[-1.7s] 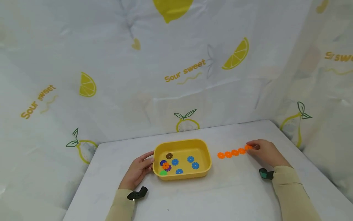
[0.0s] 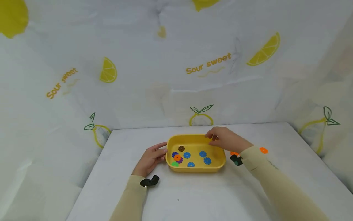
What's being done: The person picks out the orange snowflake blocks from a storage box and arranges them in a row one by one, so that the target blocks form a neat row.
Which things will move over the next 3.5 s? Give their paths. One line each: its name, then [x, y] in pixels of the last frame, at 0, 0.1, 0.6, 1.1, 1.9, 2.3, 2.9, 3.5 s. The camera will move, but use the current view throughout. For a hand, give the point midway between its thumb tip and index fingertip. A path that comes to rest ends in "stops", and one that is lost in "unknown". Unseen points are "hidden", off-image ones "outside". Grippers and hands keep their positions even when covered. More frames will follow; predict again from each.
orange snowflake block: [178, 158] [178, 158] [178, 158] [177, 158] [181, 152] [196, 144] [231, 143] [259, 143]
right hand: [212, 142] [202, 143] [179, 156] [179, 160] [184, 155] [200, 147] [235, 144] [264, 145]

